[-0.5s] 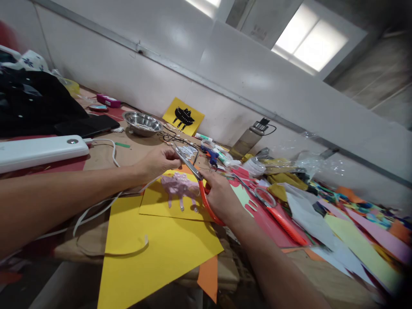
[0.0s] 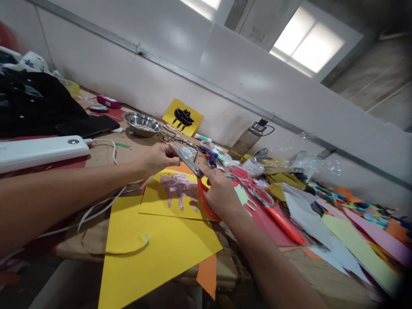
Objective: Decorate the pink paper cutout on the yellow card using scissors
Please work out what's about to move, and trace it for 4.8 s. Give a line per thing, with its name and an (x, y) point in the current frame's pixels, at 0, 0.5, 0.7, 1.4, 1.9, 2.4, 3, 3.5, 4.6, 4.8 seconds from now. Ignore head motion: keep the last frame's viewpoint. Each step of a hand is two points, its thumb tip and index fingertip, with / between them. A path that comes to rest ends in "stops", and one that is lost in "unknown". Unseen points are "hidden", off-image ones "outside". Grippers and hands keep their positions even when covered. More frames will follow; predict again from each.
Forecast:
scissors with red and yellow handles: (199, 174) (216, 168) (213, 175) (228, 194) stops
long thin white strip: (82, 238) (80, 240) (84, 233) (82, 231) (82, 225) (80, 225) (81, 228) stops
left hand: (182, 162)/(184, 163) (185, 159)/(181, 163) (176, 152)/(175, 155) (175, 156)/(174, 160) stops
right hand: (194, 184)/(195, 170) (206, 172)/(208, 164) (210, 184)/(214, 174) (218, 178)/(214, 176) (204, 174)/(202, 177) (206, 172)/(203, 175) (189, 184)/(186, 186) (185, 186)/(181, 187) (188, 182)/(183, 181) (187, 185)/(182, 185)

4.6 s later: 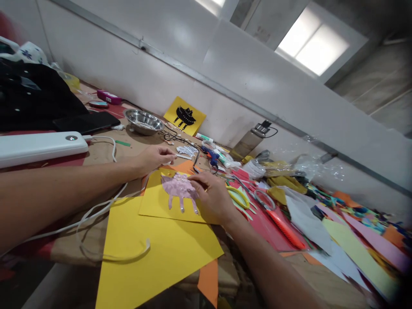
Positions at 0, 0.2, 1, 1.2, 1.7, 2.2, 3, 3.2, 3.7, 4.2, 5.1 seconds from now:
scissors with red and yellow handles: (229, 196) (229, 196) (229, 196) (229, 196) (229, 196) (229, 196) (229, 196) (229, 196) (229, 196) (220, 189) (215, 167)
long thin white strip: (78, 230) (77, 230) (67, 233) (65, 234) (79, 239) (75, 242) (73, 242) (72, 242) (71, 244) (72, 242) (73, 240)
left hand: (178, 157)/(175, 161) (178, 157)/(176, 161) (187, 177)/(186, 176) (187, 180)/(187, 179) (190, 175)/(195, 182) (192, 173)/(190, 177) (194, 169)/(190, 177) (193, 171)/(188, 177) (187, 163)/(184, 169) (183, 159)/(180, 163) (184, 151)/(182, 156)
right hand: (190, 183)/(184, 182) (188, 187)/(183, 186) (189, 179)/(185, 169) (190, 179)/(185, 177) (189, 176)/(187, 174) (195, 174)/(193, 174) (196, 174)/(195, 174) (197, 175)/(195, 173) (224, 189)/(224, 184) (235, 206)/(226, 184) (213, 187)/(213, 160)

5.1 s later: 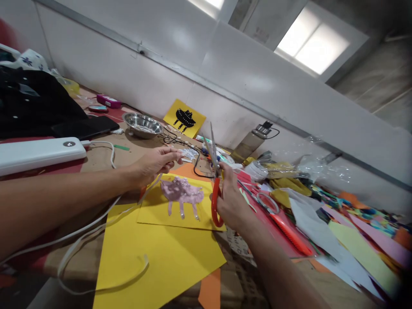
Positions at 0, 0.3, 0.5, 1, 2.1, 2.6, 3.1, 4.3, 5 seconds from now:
scissors with red and yellow handles: (216, 172) (212, 179) (208, 181) (205, 182) (209, 185) (224, 194) (221, 199) stops
long thin white strip: (69, 252) (70, 252) (70, 252) (68, 253) (72, 257) (83, 248) (83, 247) (83, 245) (85, 248)
left hand: (183, 156)/(182, 161) (186, 158)/(185, 160) (187, 162)/(188, 162) (187, 165)/(188, 167) (181, 168)/(183, 169) (177, 163)/(177, 163) stops
right hand: (215, 192)/(214, 164) (205, 194)/(207, 175) (199, 195)/(202, 177) (197, 194)/(199, 177) (205, 196)/(205, 182) (226, 205)/(222, 189) (214, 182)/(211, 184) (192, 184)/(189, 186) (180, 191)/(177, 194)

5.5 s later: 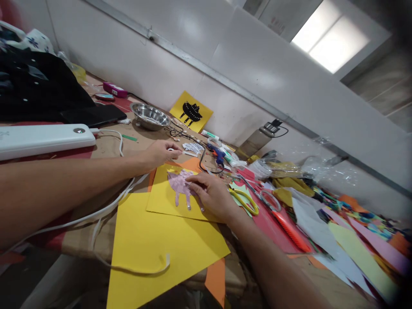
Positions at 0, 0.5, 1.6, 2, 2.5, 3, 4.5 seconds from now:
scissors with red and yellow handles: (230, 194) (230, 194) (227, 190) (246, 181) (213, 158) (206, 170) (229, 173)
left hand: (183, 154)/(183, 155) (184, 153)/(181, 153) (191, 152)/(187, 156) (190, 149)/(186, 153) (190, 146)/(186, 150) (194, 153)/(191, 154) (185, 151)/(183, 154)
right hand: (191, 185)/(183, 183) (188, 188)/(181, 191) (236, 206)/(232, 191) (244, 197)/(245, 176) (212, 178)/(211, 152) (198, 182)/(202, 166) (219, 185)/(218, 171)

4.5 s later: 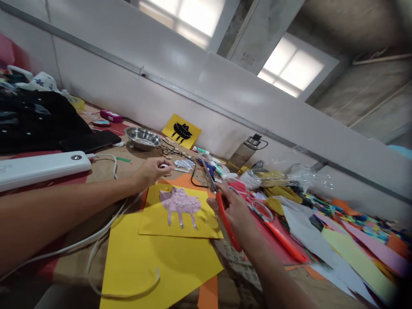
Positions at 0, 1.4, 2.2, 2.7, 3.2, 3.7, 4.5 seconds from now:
scissors with red and yellow handles: (215, 188) (218, 211) stops
long thin white strip: (92, 253) (92, 251) (93, 255) (93, 256) (93, 255) (93, 253) (83, 255)
left hand: (175, 170)/(174, 172) (175, 168)/(172, 171) (173, 169)/(172, 171) (173, 169)/(172, 171) (173, 169)/(172, 171) (174, 169)/(173, 171) (185, 184)/(181, 184)
right hand: (207, 200)/(207, 187) (215, 193)/(212, 195) (175, 200)/(171, 203) (177, 202)/(171, 203) (176, 202)/(172, 203) (176, 203)/(172, 207) (187, 191)/(185, 177)

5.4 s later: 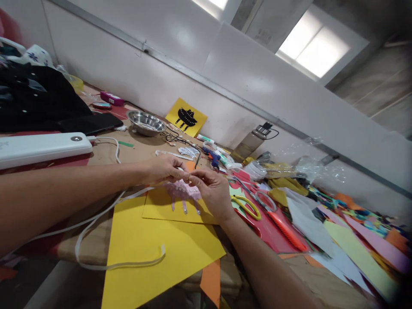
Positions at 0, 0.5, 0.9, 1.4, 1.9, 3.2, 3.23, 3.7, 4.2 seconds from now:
left hand: (192, 177)/(186, 179) (193, 176)/(188, 184) (194, 171)/(190, 180) (193, 176)/(190, 180) (192, 170)/(189, 176) (193, 160)/(190, 173) (193, 161)/(191, 173) (195, 175)/(196, 175) (194, 172)/(188, 178)
right hand: (190, 177)/(187, 178) (190, 175)/(188, 177) (193, 173)/(192, 177) (195, 171)/(195, 176) (196, 174)/(193, 173) (197, 173)/(197, 172) stops

